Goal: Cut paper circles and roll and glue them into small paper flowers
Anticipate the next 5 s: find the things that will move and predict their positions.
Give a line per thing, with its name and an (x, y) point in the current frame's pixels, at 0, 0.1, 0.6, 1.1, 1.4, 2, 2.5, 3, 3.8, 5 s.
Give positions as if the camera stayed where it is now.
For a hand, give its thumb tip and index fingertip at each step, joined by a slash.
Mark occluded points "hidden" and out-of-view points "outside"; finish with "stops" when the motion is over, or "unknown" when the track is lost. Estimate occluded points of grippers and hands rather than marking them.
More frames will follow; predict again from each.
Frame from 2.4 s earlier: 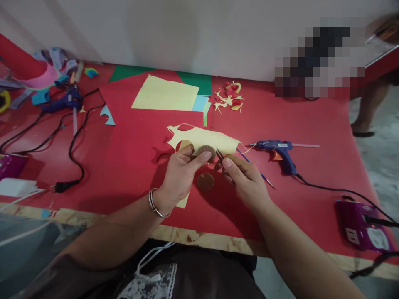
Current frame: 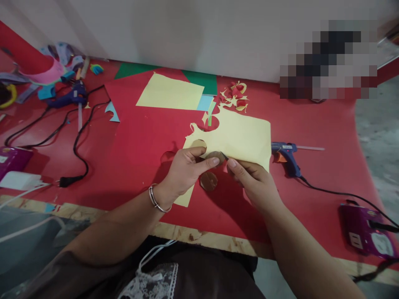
yellow paper sheet with round cutouts: (236, 138) (236, 139) (227, 142) (218, 136) (216, 133) (224, 137) (231, 139) (232, 145) (231, 147) (234, 149)
left hand: (227, 159)/(204, 169) (225, 159)/(207, 168) (224, 157)/(203, 165) (227, 159)/(201, 164) (223, 155)/(205, 161) (225, 162)/(213, 151) (224, 163)/(213, 163) (226, 162)/(216, 163) (223, 164)/(220, 162) (220, 166)/(221, 166)
right hand: (228, 160)/(228, 175) (228, 160)/(230, 176) (228, 159)/(230, 177) (230, 159)/(233, 178) (231, 159)/(235, 178) (230, 159)/(231, 178) (230, 160)/(238, 179) (229, 162)/(240, 179) (228, 163)/(238, 179) (227, 165)/(235, 180)

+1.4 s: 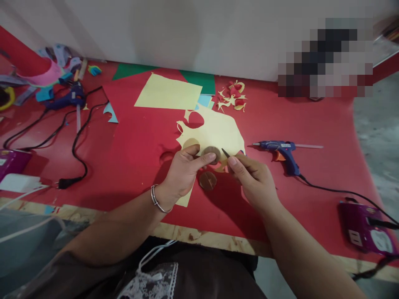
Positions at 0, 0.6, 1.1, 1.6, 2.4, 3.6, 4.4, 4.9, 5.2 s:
yellow paper sheet with round cutouts: (213, 133) (222, 137) (229, 138) (229, 144) (229, 146) (232, 149) stops
dark thread snips: (227, 155) (227, 157) (226, 158) (225, 159) (225, 161) (223, 162) stops
ridged brown cardboard disc: (212, 155) (215, 159) (215, 161) (214, 159) (213, 160) (212, 161) stops
left hand: (221, 154)/(204, 160) (223, 161)/(211, 150) (222, 163)/(211, 163) (224, 161)/(214, 163) (221, 163)/(218, 161) (218, 166)/(219, 166) (216, 168)/(215, 170) stops
right hand: (229, 158)/(234, 177) (228, 158)/(230, 177) (228, 159)/(236, 179) (227, 161)/(238, 178) (226, 162)/(236, 178) (225, 164)/(233, 179) stops

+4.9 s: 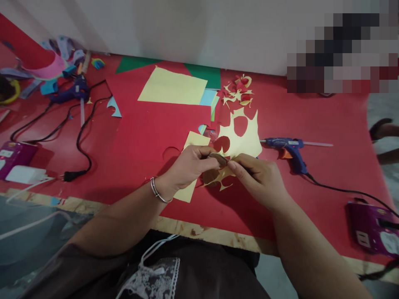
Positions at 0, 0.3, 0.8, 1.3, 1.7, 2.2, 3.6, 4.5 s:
yellow paper sheet with round cutouts: (237, 145) (237, 145) (231, 171) (231, 171) (231, 171) (231, 171) (245, 160) hidden
dark thread snips: (227, 161) (227, 161) (226, 161) (224, 161) (223, 161) (245, 151) (304, 138) (240, 159)
ridged brown cardboard disc: (218, 159) (218, 159) (218, 159) (217, 160) (216, 159) (223, 180) (235, 192) (235, 192)
left hand: (221, 166)/(220, 167) (220, 167)/(220, 166) (219, 166)/(219, 168) (218, 168)/(216, 171) (218, 168)/(216, 173) (228, 189)/(227, 188) (228, 140)/(222, 140) unknown
right hand: (229, 162)/(235, 175) (228, 163)/(235, 176) (227, 163)/(230, 172) (226, 164)/(233, 176) (226, 165)/(233, 176) (238, 154)/(242, 167) (283, 138)/(282, 146) (235, 161)/(238, 163)

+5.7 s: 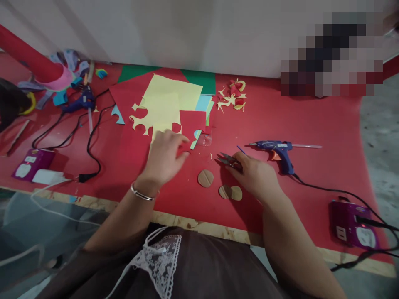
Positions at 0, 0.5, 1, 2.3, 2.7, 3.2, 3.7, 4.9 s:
dark thread snips: (230, 161) (230, 163) (220, 162) stops
creased brown cardboard disc: (206, 178) (211, 185) stops
yellow paper strip: (162, 128) (159, 151) stops
left hand: (184, 152)/(185, 142) (202, 174)/(202, 170) (200, 167)/(203, 169) (214, 162)/(217, 157) (221, 170)/(216, 156) (217, 166)/(215, 157) (219, 166)/(215, 158) (219, 169)/(215, 162)
right hand: (228, 167)/(235, 165) (227, 167)/(235, 166) (216, 175)/(219, 171) (218, 168)/(217, 168) (219, 165)/(222, 166) (216, 166)/(221, 159) (215, 165)/(221, 167) (214, 168)/(221, 171)

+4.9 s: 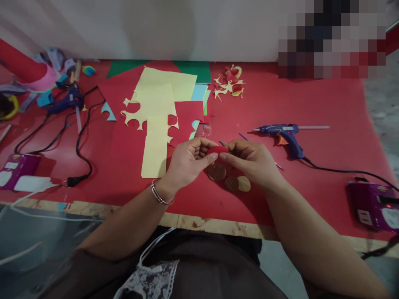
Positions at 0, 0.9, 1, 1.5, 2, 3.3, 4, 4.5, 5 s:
small red paper circle: (217, 151) (213, 145) (214, 146) (214, 153) (214, 156) (211, 149) (222, 142) (228, 135) (227, 133)
left hand: (223, 156)/(218, 149) (218, 150)/(211, 143) (218, 150)/(212, 143) (218, 157)/(219, 148) (220, 160)/(218, 160) (220, 152)/(213, 150) (227, 148)/(225, 146) (232, 140)/(229, 140) (231, 136)/(227, 140)
right hand: (217, 154)/(225, 160) (225, 146)/(229, 152) (225, 146)/(228, 152) (218, 154)/(225, 161) (219, 158)/(225, 164) (219, 160)/(212, 161) (226, 146)/(228, 148) (230, 138)/(232, 142) (229, 135)/(231, 140)

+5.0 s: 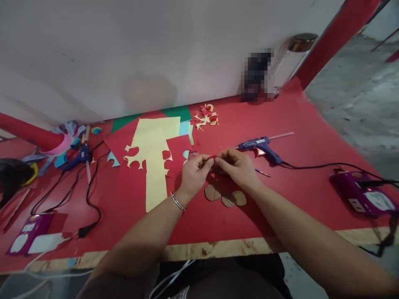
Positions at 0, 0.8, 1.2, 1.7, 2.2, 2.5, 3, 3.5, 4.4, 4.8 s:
small red paper circle: (213, 157) (213, 157) (214, 159) (213, 160) (212, 159) (214, 161) (208, 156) (205, 156) (207, 157) (204, 155)
thin blue paintbrush: (262, 173) (262, 173) (262, 173) (262, 173) (262, 173) (262, 173) (262, 173) (262, 173) (235, 177) (243, 157)
left hand: (215, 159)/(215, 162) (215, 158)/(213, 163) (217, 161)/(215, 166) (217, 165)/(215, 160) (213, 160)/(207, 157) (215, 161)/(209, 158) (211, 158)/(205, 156) (207, 157)/(203, 156) (211, 158)/(204, 158) (208, 156)/(201, 156)
right hand: (214, 159)/(217, 162) (214, 159)/(218, 162) (216, 158)/(217, 161) (215, 159)/(220, 165) (216, 158)/(219, 163) (215, 159)/(219, 165) (221, 160)/(224, 163) (242, 160)/(244, 162) (220, 169)/(217, 168) (228, 155)/(221, 159)

